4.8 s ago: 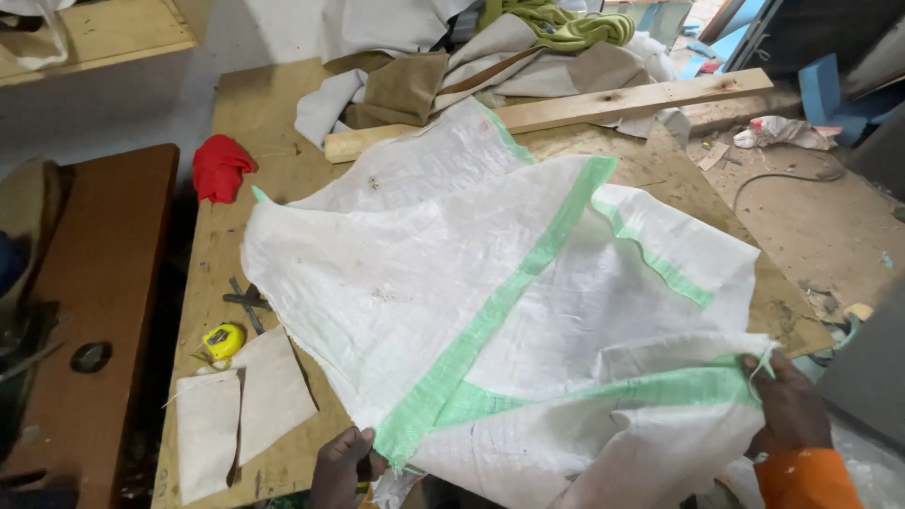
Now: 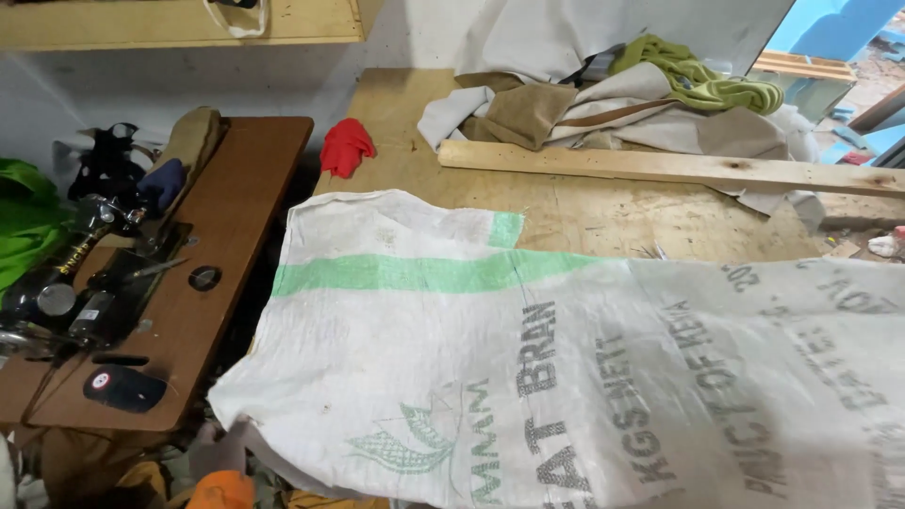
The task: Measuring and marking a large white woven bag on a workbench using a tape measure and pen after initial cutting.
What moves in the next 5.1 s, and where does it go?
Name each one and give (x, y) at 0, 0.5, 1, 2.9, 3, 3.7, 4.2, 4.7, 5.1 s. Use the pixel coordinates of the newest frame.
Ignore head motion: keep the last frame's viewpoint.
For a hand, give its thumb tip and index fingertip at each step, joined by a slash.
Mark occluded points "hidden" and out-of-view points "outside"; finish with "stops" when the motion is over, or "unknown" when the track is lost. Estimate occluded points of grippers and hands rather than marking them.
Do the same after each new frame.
white woven bag with green stripes: (552, 368) (485, 385) (401, 406) (459, 352) (446, 326) (427, 229) (480, 299) (490, 303) (513, 303)

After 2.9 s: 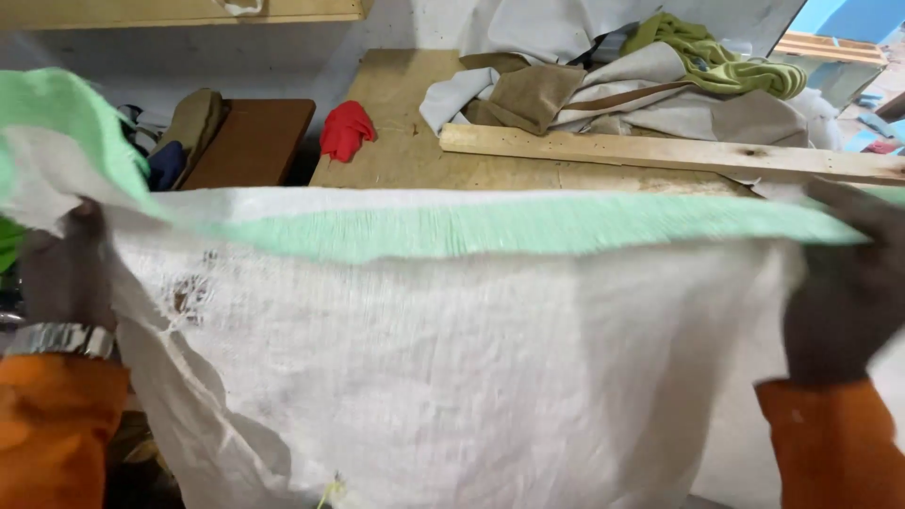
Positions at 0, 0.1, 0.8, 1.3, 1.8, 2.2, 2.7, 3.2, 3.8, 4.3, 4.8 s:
white woven bag with green stripes: (438, 346) (425, 319) (420, 218) (474, 291) (483, 295) (506, 296) (501, 291) (495, 263) (534, 252) (577, 235) (541, 214)
black-handled scissors: (691, 279) (691, 279) (691, 279) (691, 279) hidden hidden hidden hidden (738, 254) (804, 279) (804, 279)
right hand: (772, 236)/(776, 206) (697, 179)/(696, 156) (530, 137)/(532, 95) (663, 351)/(701, 330) (752, 302)/(757, 291) (604, 352)/(618, 321) (736, 302)/(729, 285) (721, 281)/(725, 280) (746, 276)/(750, 263) (688, 199)/(705, 163) (655, 193)/(672, 178)

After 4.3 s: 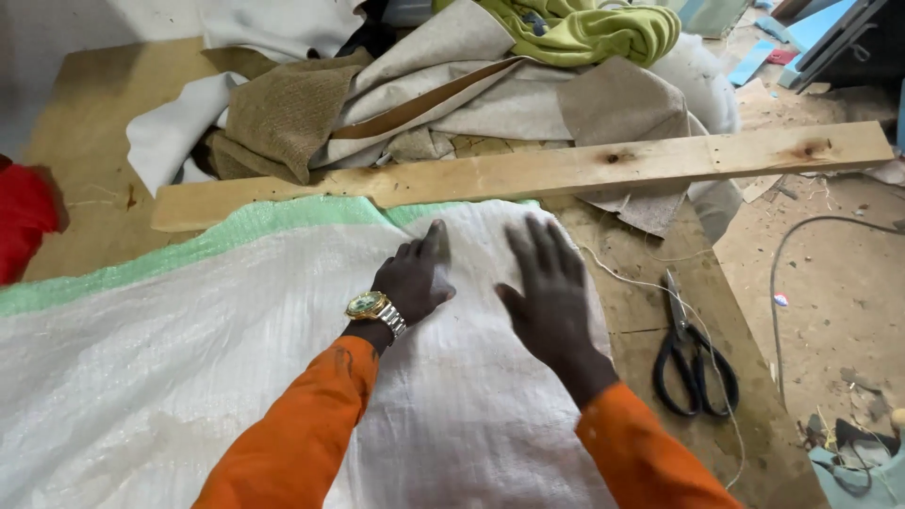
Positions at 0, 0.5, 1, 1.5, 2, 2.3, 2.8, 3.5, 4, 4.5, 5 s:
white woven bag with green stripes: (339, 382) (304, 350) (382, 343) (375, 356) (369, 419) (359, 425) (329, 442) (298, 432) (288, 482) (336, 438) (260, 482)
left hand: (449, 295)/(435, 229) (419, 247)/(388, 215) (418, 203)/(391, 189) (423, 197)/(396, 196) (403, 295)/(400, 267) outside/(285, 492) outside outside outside outside outside
right hand: (502, 288)/(514, 230) (475, 252)/(498, 222) (474, 207)/(503, 184) (478, 308)/(491, 254) (502, 296)/(517, 254) (497, 406)/(512, 344) outside/(599, 498) outside outside outside outside

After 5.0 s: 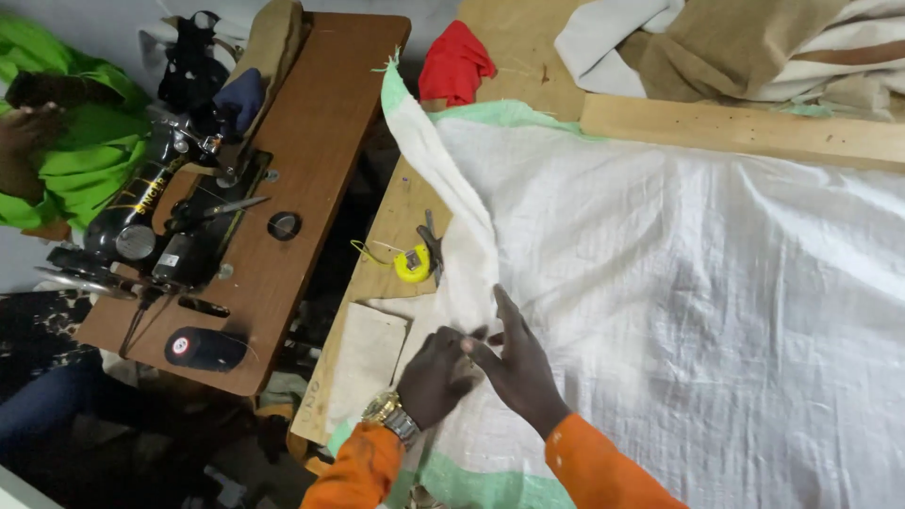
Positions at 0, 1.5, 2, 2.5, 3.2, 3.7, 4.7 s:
white woven bag with green stripes: (636, 332) (688, 360) stops
yellow tape measure: (412, 263) outside outside outside outside outside outside
left hand: (471, 377)/(475, 325) outside outside outside outside outside outside
right hand: (470, 344)/(501, 291) outside outside outside outside outside outside

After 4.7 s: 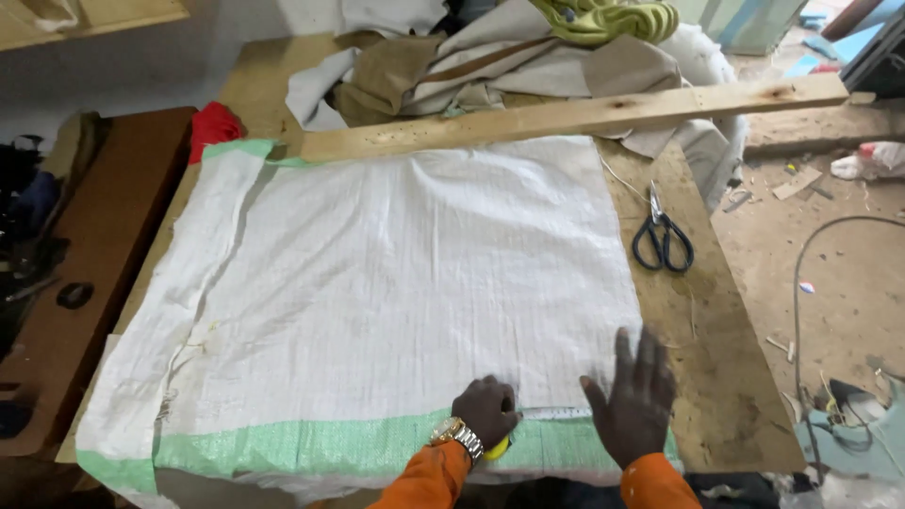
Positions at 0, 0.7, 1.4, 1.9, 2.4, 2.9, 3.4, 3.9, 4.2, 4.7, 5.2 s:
white woven bag with green stripes: (389, 311) (389, 311) (346, 228) (341, 223) (372, 243) (380, 278) stops
yellow tape measure: (496, 445) (307, 390) (151, 345) (156, 339) (202, 336) (130, 347) (217, 378) (136, 347) (277, 363) (467, 361) (471, 322)
blue ballpoint pen: hidden hidden hidden (181, 291) (181, 291) (181, 291) (126, 264) (435, 263) (560, 290) (642, 316) (654, 290)
right hand: (585, 377)/(623, 333) (466, 244)/(484, 209) (258, 275)/(260, 236) (271, 276)/(271, 240) (288, 239)/(288, 232) (189, 254)/(186, 257) (125, 264)/(126, 253) (443, 218)/(437, 227) (568, 269)/(534, 282) (618, 307)/(616, 299) (630, 283)/(634, 278)

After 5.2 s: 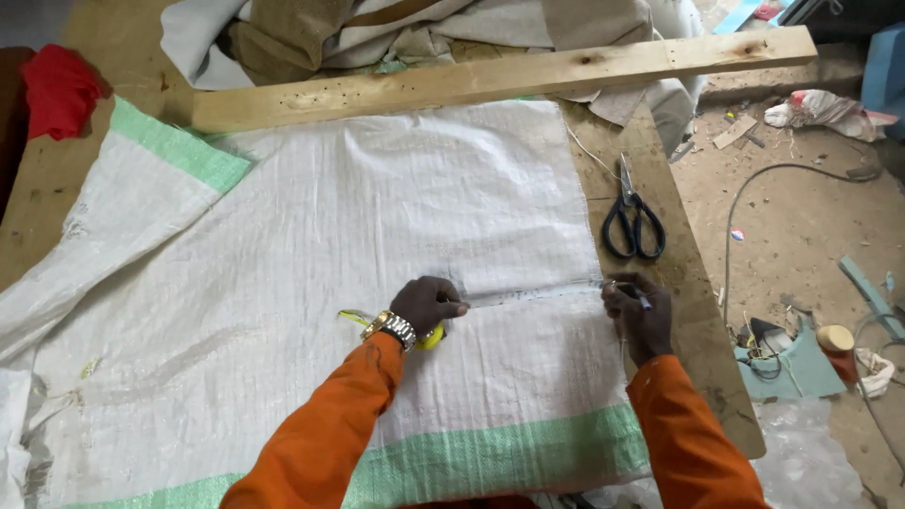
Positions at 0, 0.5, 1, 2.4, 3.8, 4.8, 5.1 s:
white woven bag with green stripes: (332, 297) (332, 297) (347, 224) (371, 175) (381, 102) stops
yellow tape measure: (430, 334) (402, 248) (399, 244) (408, 245) (427, 153) (418, 160) (407, 174)
blue ballpoint pen: (633, 294) (590, 199) (521, 124) (529, 92) (559, 171) (560, 170) (514, 132)
left hand: (464, 308)/(459, 302) (427, 220)/(428, 221) (429, 216)/(429, 218) (430, 217)/(428, 222) (436, 152)/(433, 150) (425, 154)/(423, 152) (426, 152)/(423, 149)
right hand: (607, 285)/(610, 277) (580, 188)/(590, 167) (508, 137)/(510, 109) (508, 106)/(517, 79) (541, 174)/(557, 148) (553, 153)/(560, 134) (487, 127)/(488, 121)

